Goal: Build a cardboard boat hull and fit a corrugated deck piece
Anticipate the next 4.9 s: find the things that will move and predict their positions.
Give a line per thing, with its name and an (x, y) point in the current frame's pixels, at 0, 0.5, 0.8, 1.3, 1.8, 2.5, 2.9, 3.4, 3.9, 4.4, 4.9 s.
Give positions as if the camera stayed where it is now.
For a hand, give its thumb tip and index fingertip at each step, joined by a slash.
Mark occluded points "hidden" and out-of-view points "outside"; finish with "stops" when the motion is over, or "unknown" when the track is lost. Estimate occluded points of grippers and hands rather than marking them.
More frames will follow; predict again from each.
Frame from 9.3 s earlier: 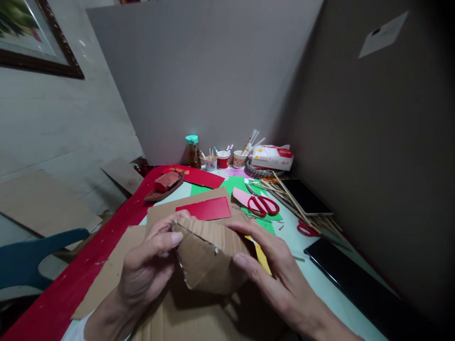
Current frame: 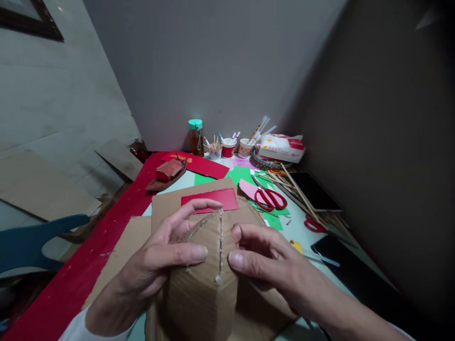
cardboard boat hull: (203, 279) (212, 274) (213, 274) (214, 272) (220, 270) (224, 281) (225, 282) (222, 281) (210, 273) (213, 281) (216, 285)
left hand: (212, 251)/(220, 205) (219, 247)/(223, 211) (220, 249)/(223, 213) (218, 254)/(222, 215) (225, 244)/(219, 222) (230, 255)/(225, 240) (232, 254)/(224, 240) (227, 250)/(224, 233) (214, 240)/(213, 221) (222, 251)/(219, 231) (224, 252)/(221, 235)
right hand: (224, 255)/(237, 261) (222, 248)/(246, 265) (222, 247)/(245, 264) (222, 245)/(243, 267) (228, 225)/(236, 250) (228, 229)/(253, 260) (229, 229)/(252, 259) (228, 228)/(247, 259) (228, 242)/(242, 258) (220, 256)/(242, 271) (219, 253)/(242, 274)

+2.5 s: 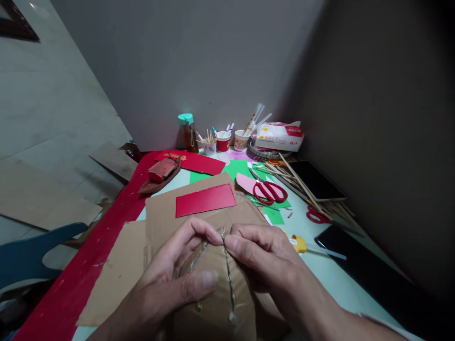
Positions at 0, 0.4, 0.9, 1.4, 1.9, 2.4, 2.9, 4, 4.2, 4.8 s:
cardboard boat hull: (215, 298) (217, 299) (213, 298) (199, 289) (200, 302) (205, 305) (207, 305) (213, 326) (212, 326) (212, 322)
left hand: (220, 267)/(217, 247) (223, 266)/(217, 247) (218, 261)/(215, 240) (203, 250)/(203, 226) (211, 263)/(210, 238) (214, 264)/(212, 242) (216, 262)/(213, 237) unknown
right hand: (218, 236)/(250, 267) (220, 234)/(248, 266) (219, 234)/(243, 266) (219, 252)/(236, 267) (206, 273)/(235, 285) (207, 266)/(237, 286) (205, 268)/(237, 288) (227, 259)/(244, 275) (227, 262)/(246, 275) (225, 267)/(244, 280)

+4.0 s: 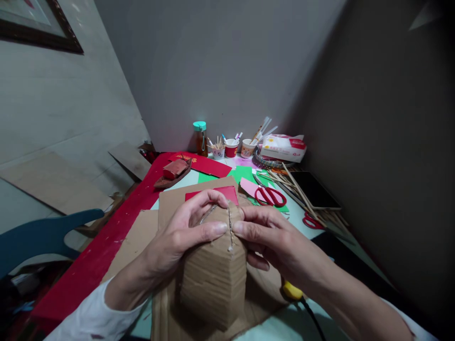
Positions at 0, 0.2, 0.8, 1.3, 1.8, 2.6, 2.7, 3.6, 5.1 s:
cardboard boat hull: (214, 265) (214, 265) (212, 265) (209, 240) (212, 213) (203, 202) (204, 200) (203, 208) (206, 221)
right hand: (227, 225)/(238, 241) (227, 226)/(239, 241) (225, 230)/(238, 245) (227, 220)/(232, 240) (234, 197)/(239, 198) (261, 175)/(258, 195) (259, 176)/(261, 201) (248, 194)/(253, 213) (236, 196)/(254, 222)

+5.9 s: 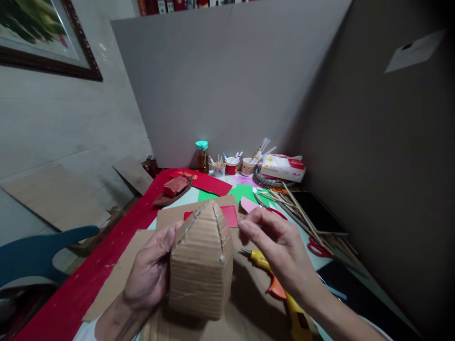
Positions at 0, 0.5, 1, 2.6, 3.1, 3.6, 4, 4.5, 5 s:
cardboard boat hull: (202, 260) (207, 276) (205, 274) (214, 268) stops
red-brown painted model boat: (173, 190) (173, 190) (173, 190) (174, 191) (170, 188) (188, 210) (208, 233) (198, 252) (193, 249)
left hand: (182, 229)/(187, 221) (181, 226)/(202, 218) (198, 247)/(201, 211) (160, 194)/(158, 193) (160, 190)/(159, 190) (159, 213)/(165, 213) (176, 236)/(183, 234) (161, 229)/(166, 228) (171, 225)/(173, 216)
right hand: (239, 221)/(246, 237) (228, 237)/(234, 254) (239, 231)/(226, 240) unknown

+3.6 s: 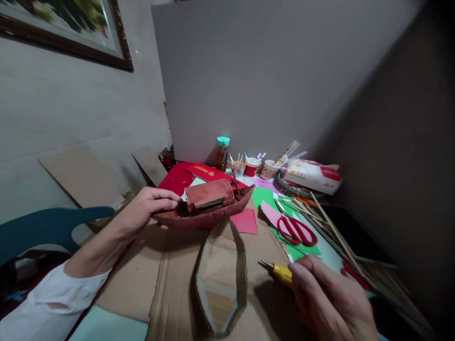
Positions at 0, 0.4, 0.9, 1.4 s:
red-brown painted model boat: (206, 206) (228, 235) (219, 254) (216, 249)
left hand: (178, 204)/(182, 205) (195, 232)/(201, 231) (178, 222)/(182, 221) (190, 219)/(192, 210)
right hand: (297, 263)/(300, 295) (310, 261)/(304, 223) (286, 284)/(291, 263) (280, 287)/(285, 270)

